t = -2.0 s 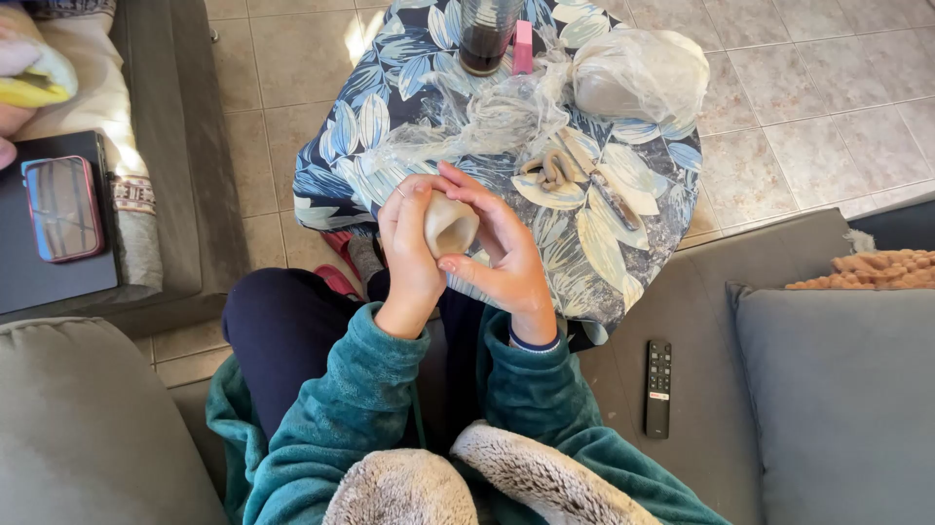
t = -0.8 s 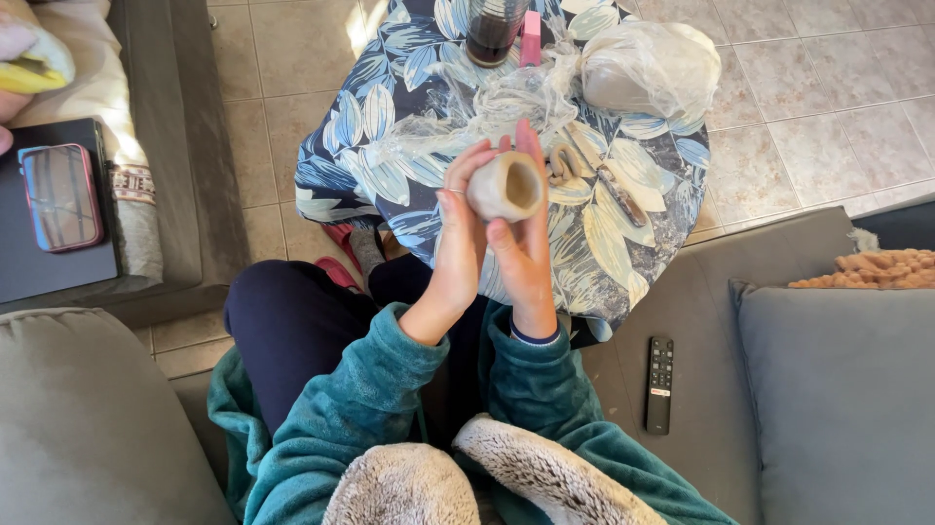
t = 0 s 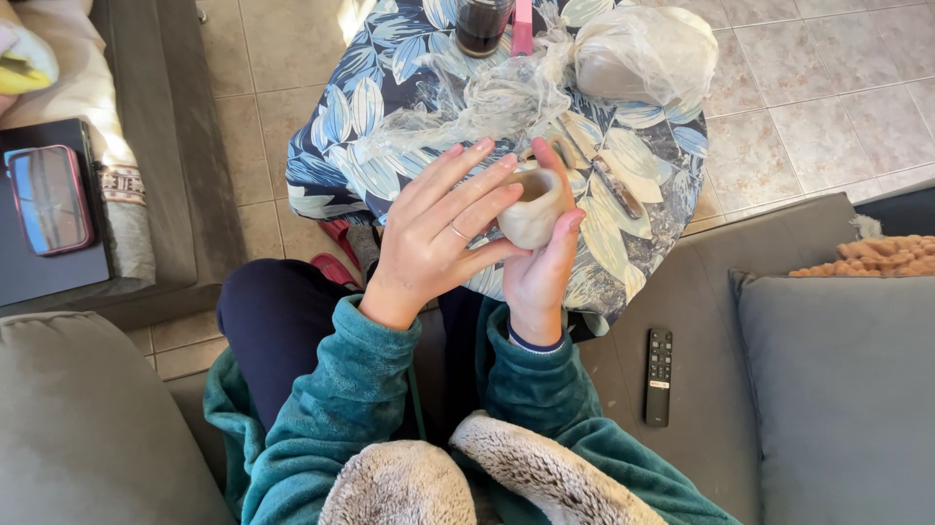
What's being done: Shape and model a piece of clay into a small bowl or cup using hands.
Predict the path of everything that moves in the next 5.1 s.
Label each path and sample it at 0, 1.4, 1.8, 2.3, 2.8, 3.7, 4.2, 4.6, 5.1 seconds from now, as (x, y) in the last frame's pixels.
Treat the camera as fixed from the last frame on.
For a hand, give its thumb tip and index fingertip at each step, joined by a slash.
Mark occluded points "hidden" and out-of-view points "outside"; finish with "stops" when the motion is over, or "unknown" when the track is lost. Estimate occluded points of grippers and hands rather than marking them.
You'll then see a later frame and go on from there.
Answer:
small clay cup: (532, 209) (566, 229) (530, 261) (548, 205) (541, 200) (553, 206) (508, 220) (450, 236) (418, 219)
left hand: (523, 249)/(515, 183) (539, 303)/(532, 191) (530, 325)/(544, 215) (526, 260)/(522, 211) (505, 240)/(503, 206) (499, 233)/(490, 189) (504, 297)/(510, 154) (413, 183)/(468, 161) (391, 179)/(407, 178)
right hand: (592, 212)/(546, 147) (632, 231)/(558, 159) (581, 255)/(532, 151) (534, 213)/(608, 138) (507, 203)/(604, 133) (513, 229)/(619, 156) (517, 268)/(535, 144) (422, 279)/(474, 173) (442, 266)/(428, 199)

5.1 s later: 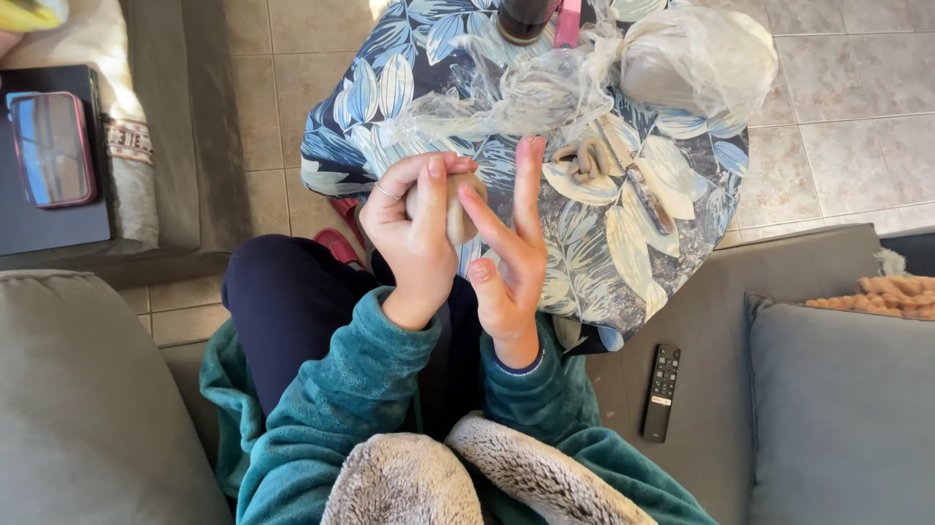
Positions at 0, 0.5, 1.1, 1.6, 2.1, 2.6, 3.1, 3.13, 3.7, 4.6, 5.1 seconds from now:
small clay cup: (456, 209) (442, 205) (458, 214) (458, 209) (479, 214) (481, 222) (494, 225) (494, 225) (476, 239) (474, 232) (481, 224)
left hand: (433, 164)/(448, 164) (403, 172)/(427, 164) (423, 175)/(441, 176) (416, 170)/(436, 169) (473, 212)/(473, 200) (475, 157)/(491, 143) (477, 176)/(477, 137) (475, 177)/(474, 141) (451, 204)/(453, 204) (447, 175)/(453, 164) (444, 186)/(453, 169)
right hand: (482, 261)/(470, 189) (530, 236)/(489, 220) (454, 260)/(473, 231) (454, 262)/(471, 228) (594, 227)/(488, 223) (495, 237)/(497, 202) (498, 215)/(521, 190) (497, 215)/(521, 191) (479, 230)/(491, 189) (492, 220)/(491, 200) (500, 220)/(507, 191)

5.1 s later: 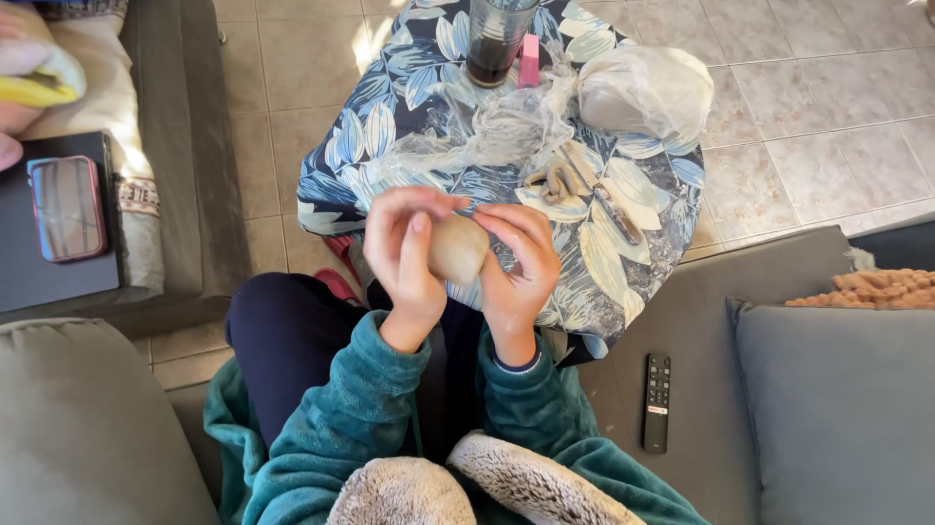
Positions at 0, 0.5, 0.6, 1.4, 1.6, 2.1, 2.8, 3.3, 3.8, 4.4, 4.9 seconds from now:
small clay cup: (457, 248) (491, 234) (482, 236) (461, 243) (457, 249) (471, 233) (438, 234) (461, 239) (465, 241) (473, 241) (485, 234)
left hand: (421, 215)/(428, 199) (455, 195)/(495, 201) (447, 189)/(479, 200) (433, 196)/(438, 217) (422, 206)/(431, 226) (433, 185)/(478, 192) (404, 187)/(427, 202) (423, 208)/(451, 194) (430, 210)/(451, 177) (433, 235)/(459, 165) (474, 193)/(471, 184)
right hand: (475, 243)/(479, 217) (505, 228)/(511, 213) (495, 233)/(499, 210) (474, 239)/(487, 223) (474, 239)/(487, 223) (494, 228)/(500, 207) (475, 277)/(452, 264) (470, 243)/(467, 231) (474, 242)/(476, 217) (488, 236)/(492, 207) (492, 219)/(496, 201)

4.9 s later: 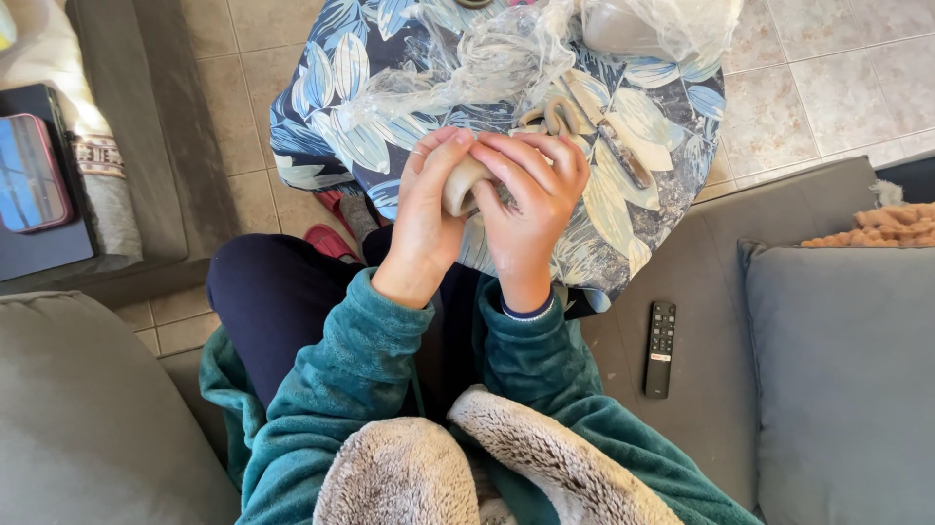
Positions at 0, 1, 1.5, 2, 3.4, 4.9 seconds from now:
small clay cup: (469, 187) (435, 167) (421, 170) (442, 170) (429, 208) (525, 178)
left hand: (456, 139)/(453, 130) (402, 129)/(421, 123) (378, 127)/(400, 136) (411, 138)/(422, 131) (437, 205)/(406, 196) (516, 258)/(515, 193)
right hand: (476, 169)/(478, 148) (467, 168)/(477, 164) (474, 172)/(449, 137) (463, 166)/(482, 120) (473, 223)/(459, 159) (485, 200)/(516, 143)

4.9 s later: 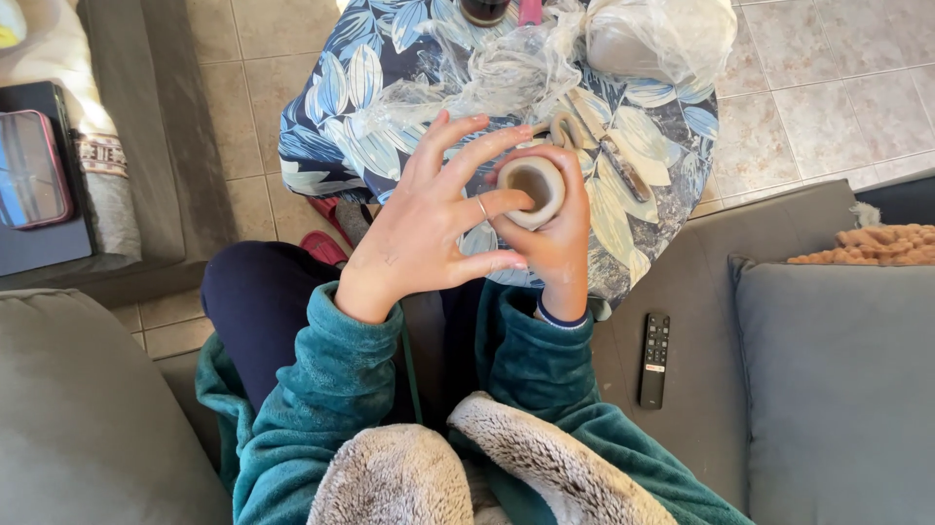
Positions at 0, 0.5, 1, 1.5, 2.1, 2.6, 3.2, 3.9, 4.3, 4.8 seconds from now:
small clay cup: (529, 191) (507, 190) (518, 195) (525, 197) (509, 201) (488, 222) (492, 225) (494, 263) (483, 270) (467, 212)
left hand: (521, 268)/(521, 205) (494, 238)/(500, 212) (482, 228)/(509, 201) (505, 245)/(534, 146) (528, 219)/(524, 133) (530, 217)/(490, 168) (523, 237)/(454, 178) (517, 263)/(515, 169) (502, 283)/(498, 158) (497, 211)/(477, 161)
right hand: (489, 211)/(521, 157) (523, 221)/(551, 143) (524, 182)/(533, 167) (535, 185)/(539, 169) (577, 168)/(533, 141) (569, 210)/(503, 163) (505, 243)/(523, 191) (502, 266)/(507, 228) (489, 280)/(485, 250) (510, 254)/(481, 172)

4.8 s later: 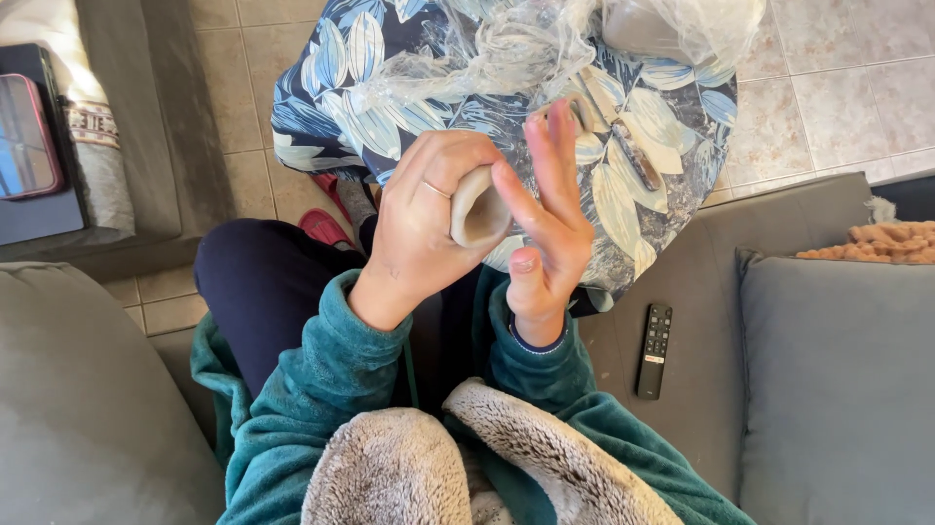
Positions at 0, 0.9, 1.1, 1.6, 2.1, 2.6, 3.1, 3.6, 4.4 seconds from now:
small clay cup: (479, 207) (467, 188) (466, 185) (477, 189) (514, 222) (499, 214) (489, 205) (485, 214) (455, 175)
left hand: (510, 207)/(492, 153) (490, 172)/(455, 134) (490, 177)/(456, 131) (521, 197)/(490, 142) (539, 217)/(535, 188) (532, 209)/(521, 164) (517, 207)/(506, 157) (512, 233)/(513, 172) (495, 162)/(443, 124)
right hand: (526, 256)/(495, 165) (520, 254)/(451, 188) (535, 252)/(446, 208) (601, 207)/(546, 170) (512, 207)/(524, 146) (531, 201)/(515, 142) (479, 226)/(506, 134) (514, 210)/(522, 159) (479, 247)/(443, 171)

